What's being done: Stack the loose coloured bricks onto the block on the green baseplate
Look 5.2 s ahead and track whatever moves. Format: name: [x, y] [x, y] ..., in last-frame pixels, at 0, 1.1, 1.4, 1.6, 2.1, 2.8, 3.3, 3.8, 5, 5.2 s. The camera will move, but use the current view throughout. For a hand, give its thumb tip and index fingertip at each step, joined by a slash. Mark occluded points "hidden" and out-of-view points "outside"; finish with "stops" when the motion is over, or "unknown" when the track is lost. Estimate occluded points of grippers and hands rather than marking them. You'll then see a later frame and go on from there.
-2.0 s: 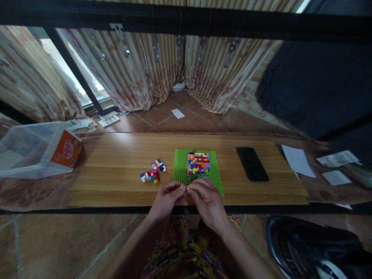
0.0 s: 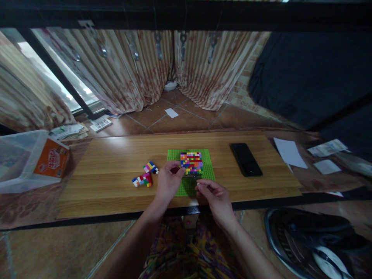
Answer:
small white brick: [198, 184] [181, 171] [184, 169] [184, 168] [182, 168] hidden hidden hidden hidden hidden
small pale brick: hidden hidden hidden hidden hidden [157, 174] [169, 185] [196, 171] [194, 164] [192, 166]
left hand: [184, 168]/[182, 165] [180, 171]/[179, 170] [183, 169]/[182, 167] [183, 169]/[182, 167] [180, 169]/[179, 170] [152, 196]/[152, 196] [153, 197]/[152, 195] [133, 188]/[134, 187] [135, 187]/[137, 185] [136, 187]/[137, 185]
right hand: [199, 185]/[198, 183] [184, 172]/[181, 170] [186, 171]/[184, 168] [187, 172]/[185, 167] [189, 172]/[188, 167] [159, 175]/[158, 175] [170, 186]/[166, 186] [198, 173]/[194, 171] [197, 165]/[194, 165] [193, 165]/[198, 159]

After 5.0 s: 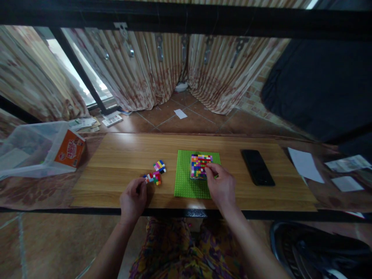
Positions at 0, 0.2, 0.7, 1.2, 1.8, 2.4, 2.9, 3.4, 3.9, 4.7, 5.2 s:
red, pink and green brick cluster: [156, 178] [156, 178] [156, 178] [156, 178] [157, 180] [163, 186] [178, 195] [191, 207] [193, 209] [187, 199] [187, 196]
small yellow brick: hidden hidden hidden hidden hidden [170, 189] [187, 193] [201, 206] [210, 203] [203, 169] [202, 169]
small orange brick: hidden hidden hidden hidden hidden [168, 189] [184, 192] [199, 205] [199, 208] [190, 196] [191, 194]
left hand: [146, 183]/[146, 182] [146, 183]/[147, 182] [146, 183]/[147, 182] [145, 184]/[147, 183] [143, 184]/[146, 183] [158, 186]/[158, 182] [185, 201]/[181, 192] [201, 209]/[198, 209] [203, 214]/[197, 210] [192, 199]/[188, 201] [194, 197]/[190, 199]
right hand: [208, 168]/[205, 167] [205, 167]/[209, 162] [202, 166]/[209, 159] unknown

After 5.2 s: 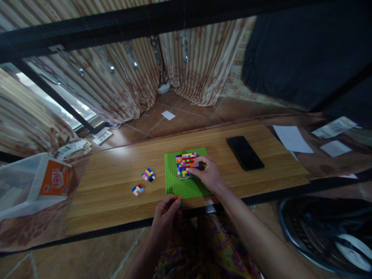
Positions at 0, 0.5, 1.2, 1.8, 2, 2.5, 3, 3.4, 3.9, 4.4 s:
red, pink and green brick cluster: [177, 200] [181, 195] [180, 199] [171, 197] [172, 197] [171, 197] [170, 198] [170, 197] [170, 202] [171, 202]
small orange brick: [180, 197] [184, 192] [193, 184] [192, 170] [191, 169] [192, 166] [192, 167] hidden hidden hidden
left hand: [182, 200]/[180, 202] [185, 197]/[185, 195] [184, 200]/[183, 201] [175, 197]/[174, 199] [175, 198]/[174, 199] [175, 198]/[175, 199] [175, 200]/[174, 199] [175, 200]/[174, 199] [177, 203]/[177, 204] [176, 204]/[176, 204]
right hand: [188, 169]/[194, 166] [191, 188]/[188, 189] [195, 185]/[192, 186] [193, 169]/[192, 170] [192, 168]/[195, 168] [192, 166]/[196, 167] [194, 168]/[195, 169] [177, 197]/[176, 197] [175, 197]/[174, 201] [176, 195]/[176, 197]

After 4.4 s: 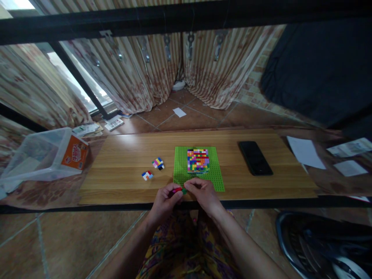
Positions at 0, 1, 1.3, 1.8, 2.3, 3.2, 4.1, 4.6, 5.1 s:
small green brick: [185, 184] [197, 166] [200, 165] [198, 164] [197, 164] hidden hidden hidden hidden
small green brick: [184, 191] [183, 189] [183, 189] [183, 188] [182, 189] [183, 191] [199, 166] stops
right hand: [185, 184]/[184, 186] [199, 166]/[195, 165] [201, 167]/[199, 165] [199, 163]/[201, 165] [198, 164]/[200, 169] [183, 189]/[186, 197] [200, 166]/[200, 169] [200, 166]/[199, 168] [204, 167]/[200, 167]

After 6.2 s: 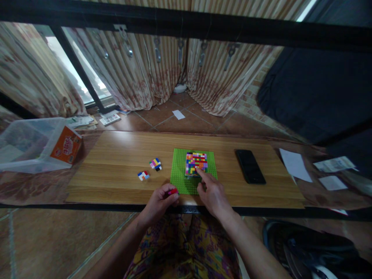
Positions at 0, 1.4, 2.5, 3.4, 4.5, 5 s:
right hand: [202, 184]/[195, 168] [201, 183]/[194, 169] [204, 170]/[201, 163] [202, 167]/[203, 167] [181, 192]/[179, 196] [181, 194]/[180, 198]

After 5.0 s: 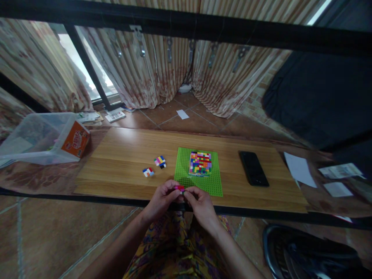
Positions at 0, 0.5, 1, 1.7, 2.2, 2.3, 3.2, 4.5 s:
small pink brick: [183, 190] [209, 170] [207, 167] [209, 164] [208, 165] [208, 165] hidden hidden
right hand: [185, 192]/[183, 196] [212, 171]/[209, 170] [209, 168]/[206, 168] [210, 167]/[207, 165] [208, 165]/[210, 164] [207, 164]/[210, 163] [208, 180]/[204, 180] [191, 184]/[188, 186]

